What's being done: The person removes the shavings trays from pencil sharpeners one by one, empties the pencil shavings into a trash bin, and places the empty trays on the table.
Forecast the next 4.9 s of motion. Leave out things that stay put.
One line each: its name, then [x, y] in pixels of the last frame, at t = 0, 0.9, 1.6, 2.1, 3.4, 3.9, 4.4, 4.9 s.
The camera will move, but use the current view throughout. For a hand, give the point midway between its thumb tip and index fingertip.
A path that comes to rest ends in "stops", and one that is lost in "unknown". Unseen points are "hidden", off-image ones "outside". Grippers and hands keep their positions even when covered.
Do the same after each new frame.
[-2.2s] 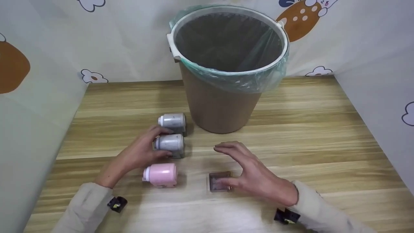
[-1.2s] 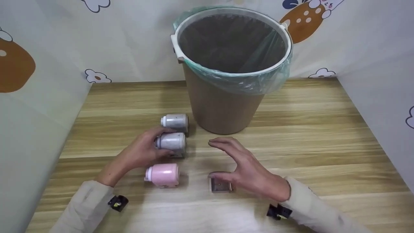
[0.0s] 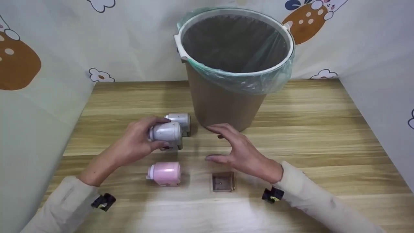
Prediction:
gray pencil sharpener: [167, 135] [168, 133] [175, 135] [177, 136] [176, 136] [170, 133] [172, 135] [170, 137]
clear gray shavings tray: hidden hidden hidden hidden [192, 142] [197, 138] [200, 139] [204, 140]
left hand: [165, 135] [166, 134] [174, 136] [176, 137] [176, 137] [171, 134] [171, 137] [169, 139]
right hand: [204, 145] [198, 141] [191, 141] [186, 142] [188, 144] [199, 142] [202, 142] [208, 143]

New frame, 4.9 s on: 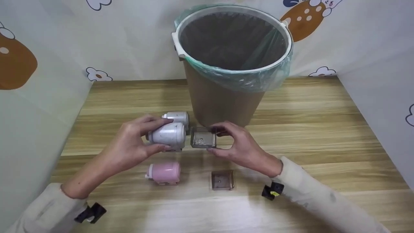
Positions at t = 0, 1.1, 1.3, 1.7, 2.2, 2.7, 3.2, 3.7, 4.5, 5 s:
gray pencil sharpener: [168, 136] [169, 139] [168, 141] [169, 143] stops
clear gray shavings tray: [203, 138] [222, 135] [226, 135] [234, 133] [246, 131] [258, 129] [271, 123] [283, 110] [287, 75] [287, 50]
right hand: [206, 141] [224, 139] [230, 138] [237, 137] [250, 134] [262, 133] [275, 125] [288, 113] [291, 80] [293, 55]

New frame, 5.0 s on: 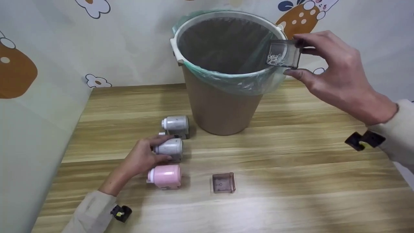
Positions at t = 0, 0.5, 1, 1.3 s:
clear gray shavings tray: [283, 54] [272, 40] [263, 37] [261, 34]
right hand: [289, 58] [278, 41] [266, 36] [263, 33]

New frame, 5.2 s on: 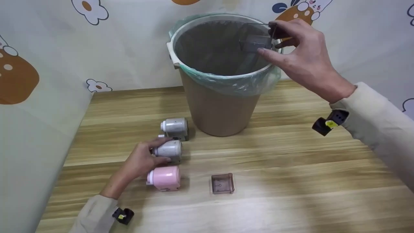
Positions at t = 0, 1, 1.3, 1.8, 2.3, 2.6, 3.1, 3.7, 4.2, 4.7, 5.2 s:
clear gray shavings tray: [257, 38] [260, 47] [257, 54] [254, 64] [249, 78] [248, 86] [243, 98] [235, 110] [227, 120] [224, 126] [223, 134]
right hand: [261, 42] [265, 51] [263, 58] [259, 67] [256, 78] [254, 87] [248, 101] [238, 114] [230, 122] [228, 130] [227, 137]

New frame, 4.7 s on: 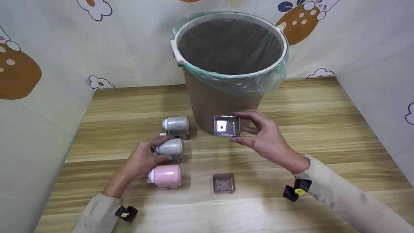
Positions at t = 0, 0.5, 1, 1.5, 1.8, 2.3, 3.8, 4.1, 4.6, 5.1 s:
clear gray shavings tray: [226, 126] [225, 133] [224, 142] [223, 148] [222, 154] [222, 158] stops
left hand: [170, 149] [170, 150] [170, 149] [170, 149] [170, 150] [170, 150] [170, 148] [169, 148] [166, 142] [168, 137]
right hand: [230, 129] [229, 137] [228, 145] [227, 151] [225, 157] [224, 161] [224, 162] [226, 162] [230, 158] [229, 156]

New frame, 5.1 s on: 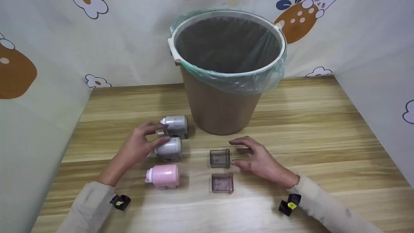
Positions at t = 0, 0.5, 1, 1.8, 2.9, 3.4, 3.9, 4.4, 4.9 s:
gray pencil sharpener: [175, 126] [175, 126] [175, 126] [175, 125] [170, 123] [168, 119] [168, 119] [171, 123] [170, 124]
left hand: [166, 136] [170, 127] [172, 127] [175, 126] [171, 124] [168, 121] [168, 121] [171, 126] [170, 126]
right hand: [228, 155] [226, 153] [224, 151] [215, 146] [206, 137] [199, 135] [195, 133] [188, 134] [184, 133]

